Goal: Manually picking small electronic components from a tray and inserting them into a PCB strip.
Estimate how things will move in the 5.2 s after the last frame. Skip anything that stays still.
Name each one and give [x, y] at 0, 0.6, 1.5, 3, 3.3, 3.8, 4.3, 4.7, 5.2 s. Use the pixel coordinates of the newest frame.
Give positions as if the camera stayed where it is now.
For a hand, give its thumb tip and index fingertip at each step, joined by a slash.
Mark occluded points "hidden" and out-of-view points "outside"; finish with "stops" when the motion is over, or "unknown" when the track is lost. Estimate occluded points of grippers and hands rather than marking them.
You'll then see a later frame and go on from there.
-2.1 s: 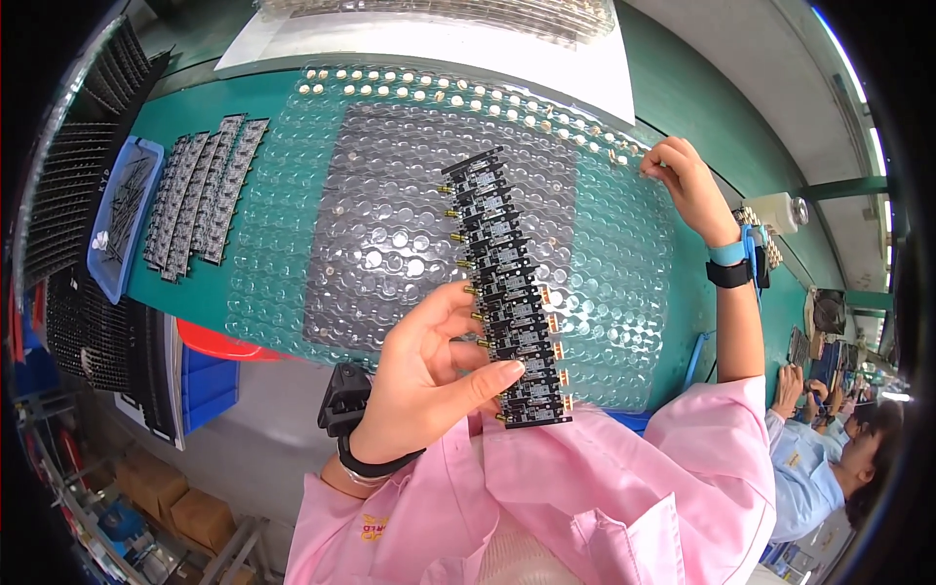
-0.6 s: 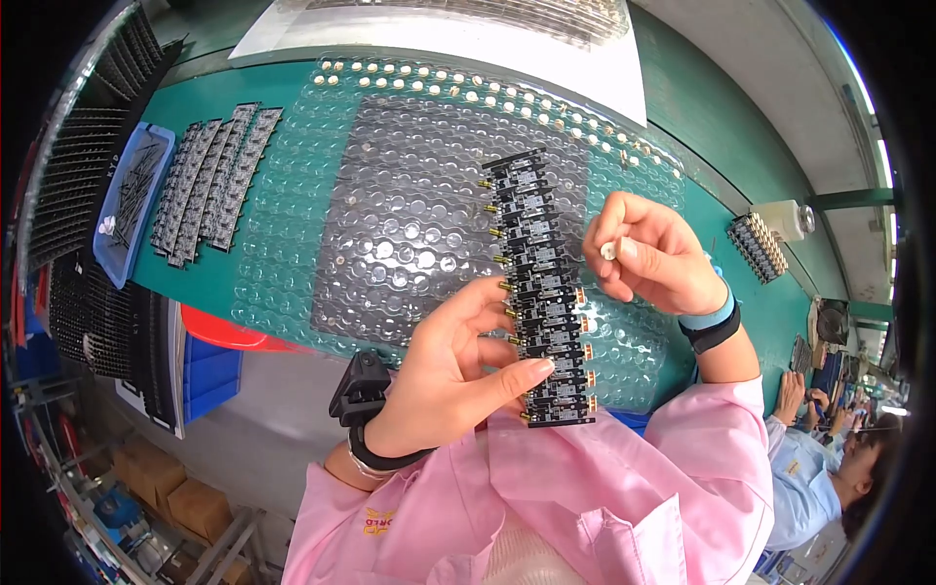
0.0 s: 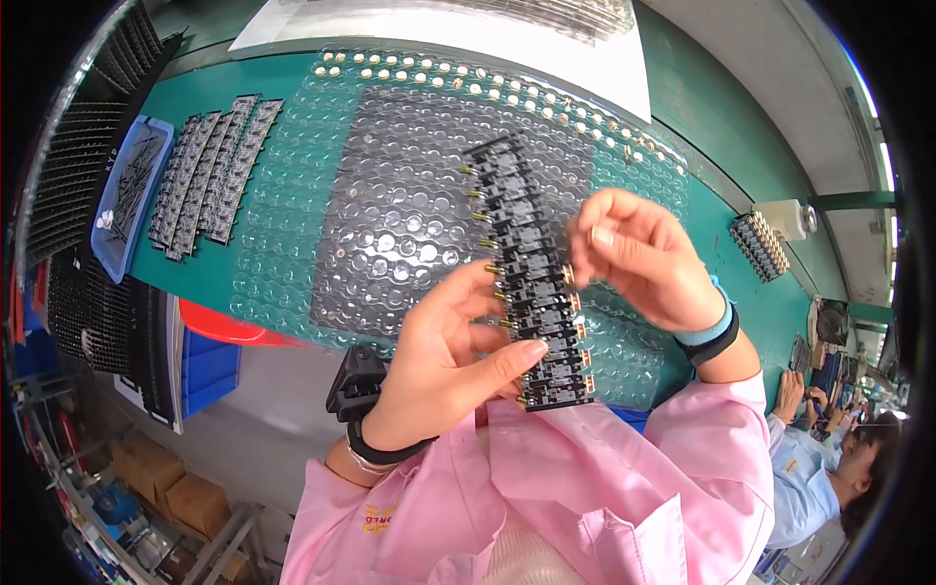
black PCB strip: [529, 273] [465, 272] [541, 285] [527, 283] [532, 282] [539, 285] [544, 289] stops
small round white component: [567, 273] [532, 285] [576, 264] [559, 261] [564, 263] [572, 266] [577, 271] stops
small round white component: hidden hidden hidden [634, 153] [639, 155] [635, 163] [594, 234] [584, 248] [580, 252]
left hand: [534, 346]/[515, 268] [474, 338]/[446, 266] [545, 359]/[532, 278] [537, 357]/[523, 278] [531, 357]/[519, 280] [540, 362]/[530, 278] [546, 365]/[535, 280] stops
right hand: [599, 223]/[585, 226] [559, 279]/[548, 275] [589, 264]/[587, 248] [659, 176]/[657, 168] [659, 156]/[649, 148] [643, 170]/[641, 169] [605, 234]/[598, 224] [595, 254]/[591, 235] [594, 253]/[591, 242]

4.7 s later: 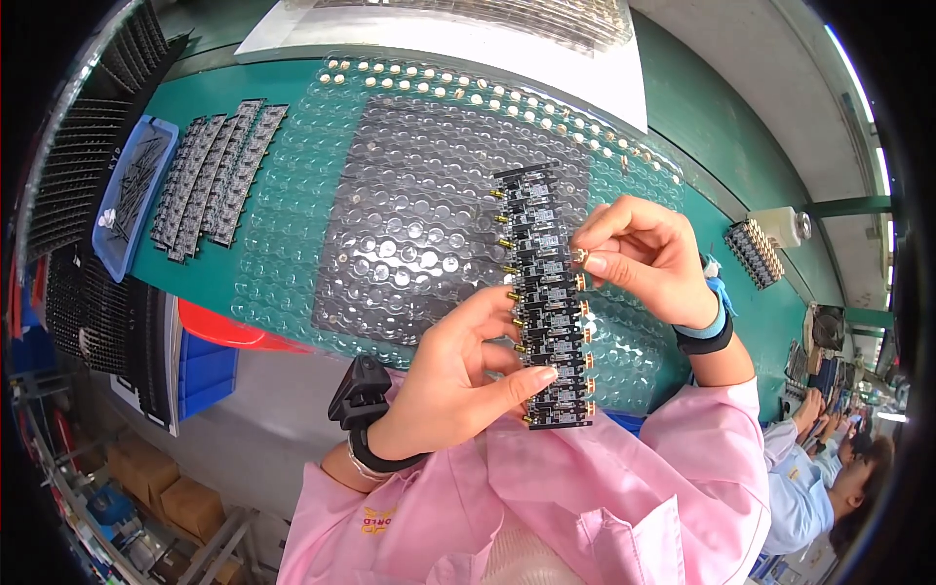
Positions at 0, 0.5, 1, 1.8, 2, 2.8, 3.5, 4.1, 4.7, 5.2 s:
small round white component: [581, 256] [577, 260] [578, 258] [565, 248] [563, 247] [569, 252] [586, 259] [586, 262] [575, 260] [572, 259]
small round white component: hidden hidden hidden [622, 158] [626, 158] [605, 211] [594, 227] [585, 234] [571, 234] [568, 234]
right hand: [591, 261]/[587, 243] [590, 261]/[588, 250] [587, 258]/[588, 247] [641, 157]/[633, 150] [641, 158]/[638, 152] [618, 204]/[599, 198] [604, 228]/[588, 212] [599, 230]/[591, 230] [618, 165]/[618, 156] [625, 153]/[620, 144]

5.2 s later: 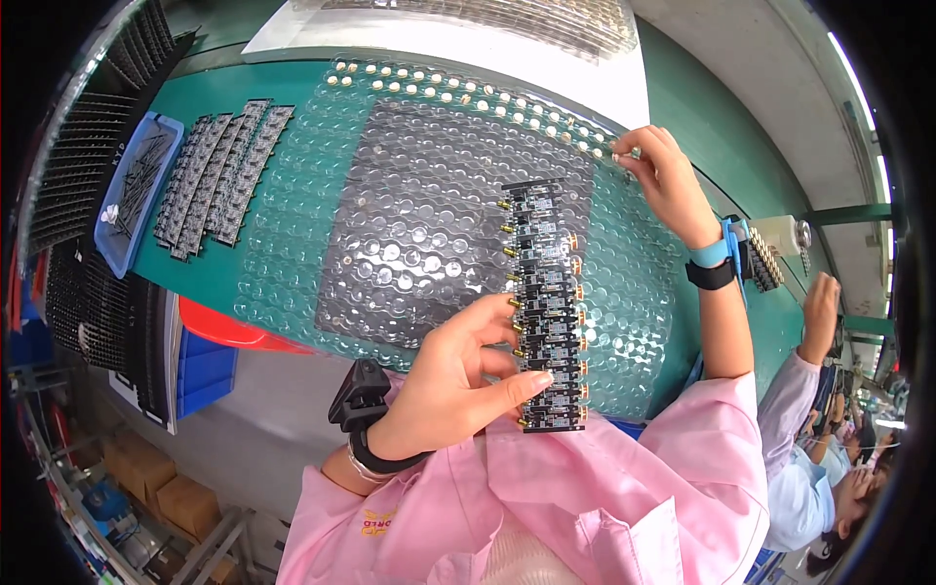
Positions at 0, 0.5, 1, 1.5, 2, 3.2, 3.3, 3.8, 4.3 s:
black PCB strip: [548, 306] [557, 309] [563, 319] [474, 293] [490, 301] [547, 324] [548, 324] [552, 323] [542, 322]
small round white component: [579, 292] [589, 297] [595, 307] [500, 271] [517, 279] [580, 313] [581, 315] [585, 312] [575, 310]
small round white component: [576, 266] [586, 272] [596, 281] [493, 244] [511, 253] [580, 288] [581, 288] [585, 286] [574, 283]
small round white component: [573, 241] [583, 246] [594, 256] [486, 219] [506, 228] [578, 263] [578, 262] [582, 261] [572, 257]
small round white component: [614, 156] [626, 206] [597, 247] [525, 274] [534, 261] [579, 237] [581, 235] [580, 237] [569, 232]
left hand: [547, 379]/[539, 305] [553, 382]/[547, 306] [555, 392]/[549, 321] [479, 365]/[464, 293] [492, 371]/[479, 295] [540, 396]/[536, 322] [540, 398]/[539, 319] [542, 394]/[535, 318] [534, 393]/[528, 312]
right hand: [630, 162]/[625, 153] [623, 217]/[630, 198] [605, 249]/[616, 241] [545, 271]/[535, 261] [549, 270]/[547, 258] [590, 236]/[590, 230] [591, 236]/[592, 230] [588, 239]/[590, 230] [638, 157]/[629, 149]

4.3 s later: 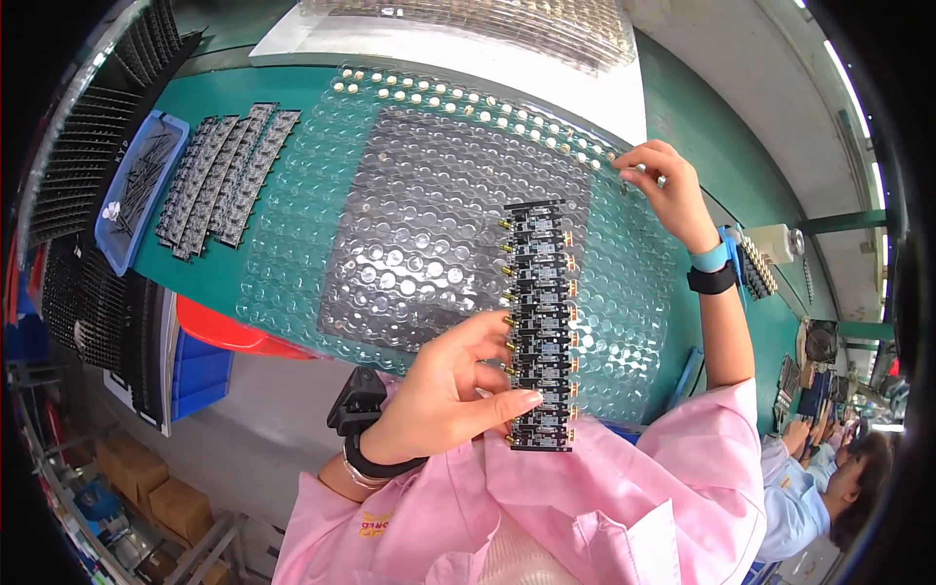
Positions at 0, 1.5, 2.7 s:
black PCB strip: [541, 326] [558, 335] [562, 333]
small round white component: [573, 314] [591, 326] [596, 323]
small round white component: [572, 288] [591, 300] [595, 299]
small round white component: [570, 263] [589, 276] [594, 274]
small round white component: [567, 238] [589, 251] [593, 249]
small round white component: [620, 171] [598, 222] [593, 224]
left hand: [534, 395]/[527, 317] [546, 404]/[542, 329] [552, 405]/[544, 325]
right hand: [634, 167]/[625, 159] [613, 219]/[598, 210] [601, 235]/[606, 217]

